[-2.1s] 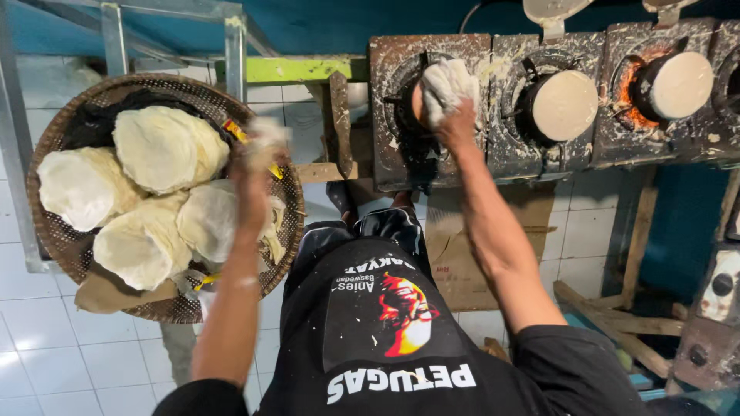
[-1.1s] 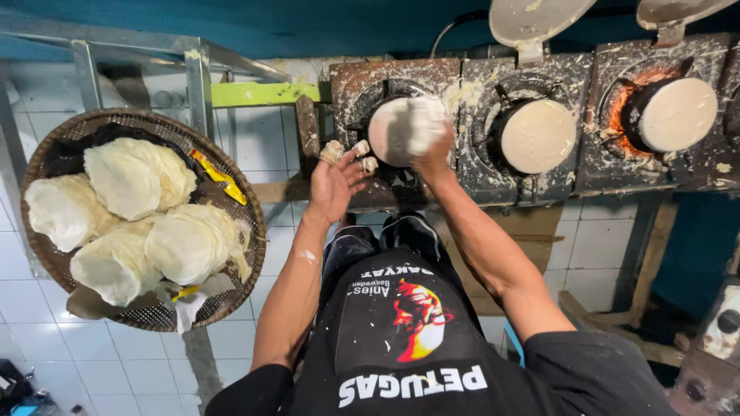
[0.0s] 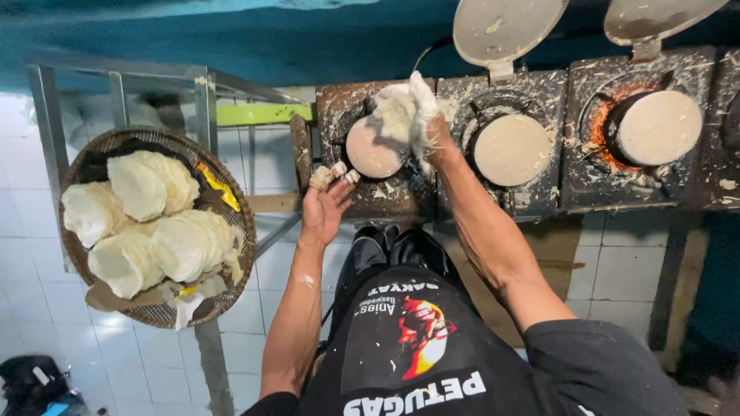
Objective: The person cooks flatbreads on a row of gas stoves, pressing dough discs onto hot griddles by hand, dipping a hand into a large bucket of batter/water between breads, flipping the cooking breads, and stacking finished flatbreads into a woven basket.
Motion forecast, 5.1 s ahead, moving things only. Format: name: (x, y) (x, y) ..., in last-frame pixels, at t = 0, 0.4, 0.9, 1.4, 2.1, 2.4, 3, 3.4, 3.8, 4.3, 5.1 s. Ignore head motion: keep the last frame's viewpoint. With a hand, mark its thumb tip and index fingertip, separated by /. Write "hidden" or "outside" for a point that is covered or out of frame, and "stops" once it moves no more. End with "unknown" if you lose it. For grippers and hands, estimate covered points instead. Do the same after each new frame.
lump of sticky white dough: (405, 113) (509, 195) outside outside outside outside outside outside outside outside outside
left hand: (317, 176)/(340, 167) (323, 178)/(340, 165) (532, 334)/(542, 319) outside outside outside outside outside outside outside outside
right hand: (412, 90)/(392, 97) (517, 210)/(489, 183) outside outside outside outside outside outside outside outside outside

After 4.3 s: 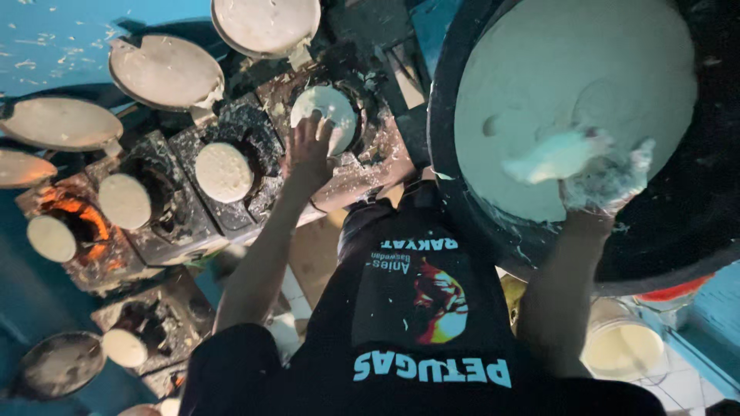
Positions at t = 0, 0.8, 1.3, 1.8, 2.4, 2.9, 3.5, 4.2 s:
lump of sticky white dough: (584, 164) (547, 204) (382, 144) (326, 117) (346, 109) (347, 95) (344, 101) (311, 223)
stack of thin round flatbreads: (323, 118) (323, 111) (189, 118) (213, 169) (217, 168) (213, 167) (218, 169) (208, 174)
left hand: (335, 156)/(332, 120) (336, 124)/(332, 109) (204, 143)/(198, 126) (235, 196)/(232, 183) (254, 185)/(237, 172) (243, 174)/(218, 158) (236, 201)/(235, 174) (227, 186)/(228, 169)
right hand: (643, 136)/(613, 116) (595, 205)/(566, 171) (366, 164)/(364, 148) (316, 137)/(317, 127) (339, 128)/(345, 120) (336, 124)/(344, 116) (368, 52)/(349, 68) (325, 192)/(303, 194)

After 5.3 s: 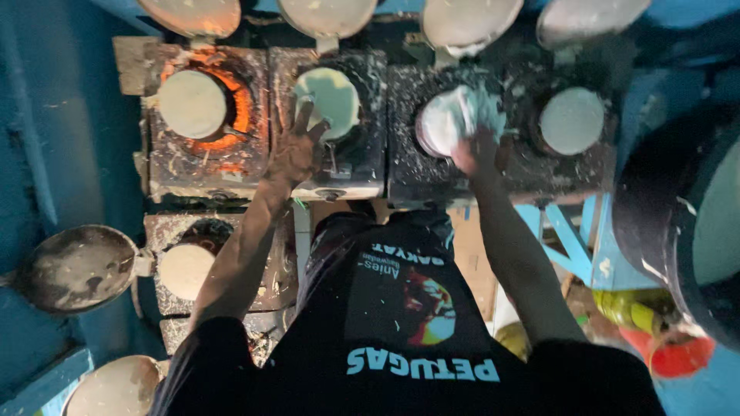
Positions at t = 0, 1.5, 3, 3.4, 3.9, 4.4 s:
lump of sticky white dough: (460, 118) (449, 122) (434, 123) (313, 88) (336, 105) (336, 104)
stack of thin round flatbreads: (325, 103) (342, 90) (246, 99) (168, 274) (167, 277) (166, 270)
left hand: (338, 139)/(340, 107) (372, 94)/(339, 76) (229, 123)/(223, 110) (191, 267)/(176, 252) (221, 297)/(203, 279) (216, 277)/(192, 259)
right hand: (440, 131)/(453, 118) (432, 144)/(429, 130) (424, 106)/(413, 118) (295, 104)/(296, 88) (334, 128)/(328, 101) (331, 127)/(323, 97)

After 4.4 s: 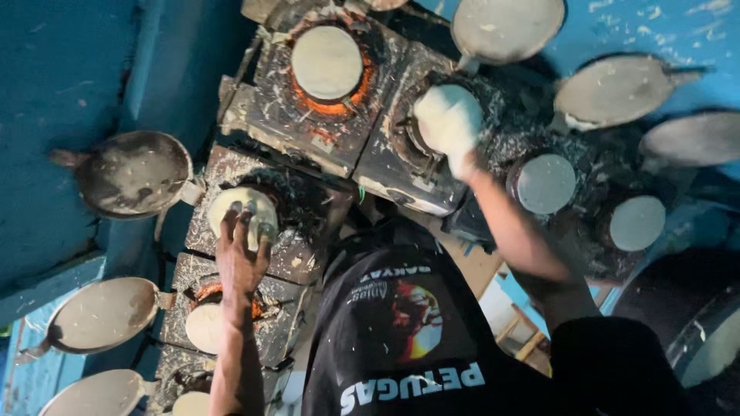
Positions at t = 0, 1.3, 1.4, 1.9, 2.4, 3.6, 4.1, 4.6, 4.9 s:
lump of sticky white dough: (449, 120) (513, 100) (490, 102) (498, 199) (468, 180) (332, 63) (316, 75) (305, 62) (344, 77)
left hand: (270, 236)/(254, 210) (412, 144)/(407, 120) (407, 148)/(401, 127) (319, 118)/(320, 99) (324, 90)/(323, 63) (269, 252)/(257, 231) (283, 231)/(257, 219) (269, 239)/(255, 222) (281, 237)/(254, 226)
right hand: (434, 138)/(438, 108) (508, 87)/(517, 74) (509, 86)/(494, 72) (520, 178)/(482, 175) (482, 153)/(446, 167) (318, 98)/(317, 60) (294, 106)/(288, 67) (287, 85)/(294, 65) (334, 57)/(330, 65)

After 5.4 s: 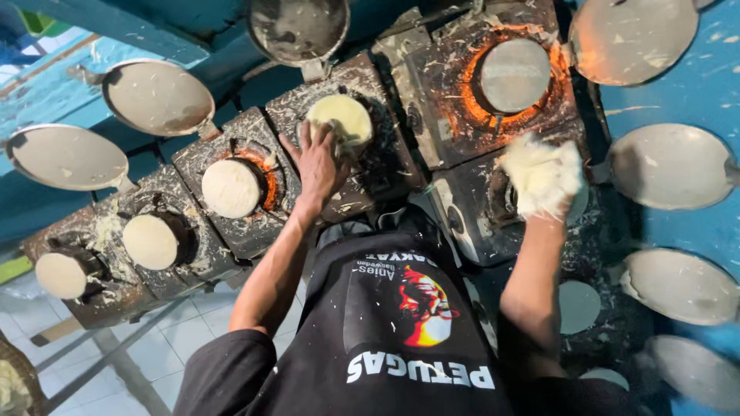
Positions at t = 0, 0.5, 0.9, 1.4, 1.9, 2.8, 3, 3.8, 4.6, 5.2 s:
lump of sticky white dough: (541, 173) (425, 150) (343, 121) (342, 128) (333, 144) (321, 124) (376, 139) (310, 180) (271, 162) (240, 180)
stack of thin round flatbreads: (339, 124) (228, 118) (232, 180) (239, 181) (235, 180) (234, 180) (235, 182) (126, 191) (158, 235) (156, 232)
left hand: (340, 155)/(331, 130) (227, 150)/(221, 127) (242, 215)/(238, 197) (252, 227)/(242, 201) (254, 215)/(238, 192) (253, 222)/(240, 194) (257, 224)/(240, 196) (130, 220)/(118, 202) (173, 266)/(163, 250) (178, 263)/(170, 248)
right hand: (581, 147)/(548, 146) (431, 128)/(411, 121) (326, 135)/(323, 112) (322, 141)/(322, 114) (319, 145)/(320, 116) (297, 128)/(309, 114) (367, 107)/(344, 117) (307, 157)/(295, 157) (273, 188)/(277, 171) (230, 193)/(226, 176)

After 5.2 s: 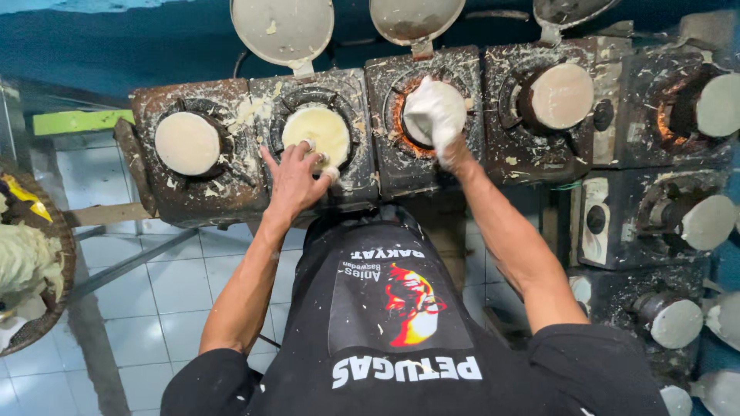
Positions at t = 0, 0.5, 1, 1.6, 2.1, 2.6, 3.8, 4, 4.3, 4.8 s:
lump of sticky white dough: (435, 113) (445, 102) (429, 109) (527, 109) (436, 165) (326, 123) (323, 134) (340, 129) (344, 133) (317, 134)
stack of thin round flatbreads: (316, 136) (312, 135) (313, 137) (314, 140) (273, 123) (183, 135) (194, 134) (192, 136) (193, 136) (186, 135)
left hand: (327, 177)/(320, 158) (341, 155)/(324, 139) (348, 164)/(328, 146) (350, 167)/(327, 146) (263, 131)/(259, 120) (189, 169)/(188, 151) (210, 164)/(200, 147) (217, 170)/(201, 147) (218, 177)/(202, 150) (227, 159)/(203, 147)
right hand: (419, 123)/(416, 105) (422, 104)/(419, 99) (429, 110)/(424, 102) (556, 92)/(510, 88) (463, 138)/(433, 129) (311, 139)/(302, 117) (302, 132)/(307, 113) (318, 129)/(326, 108) (320, 124)/(332, 100) (314, 130)/(311, 104)

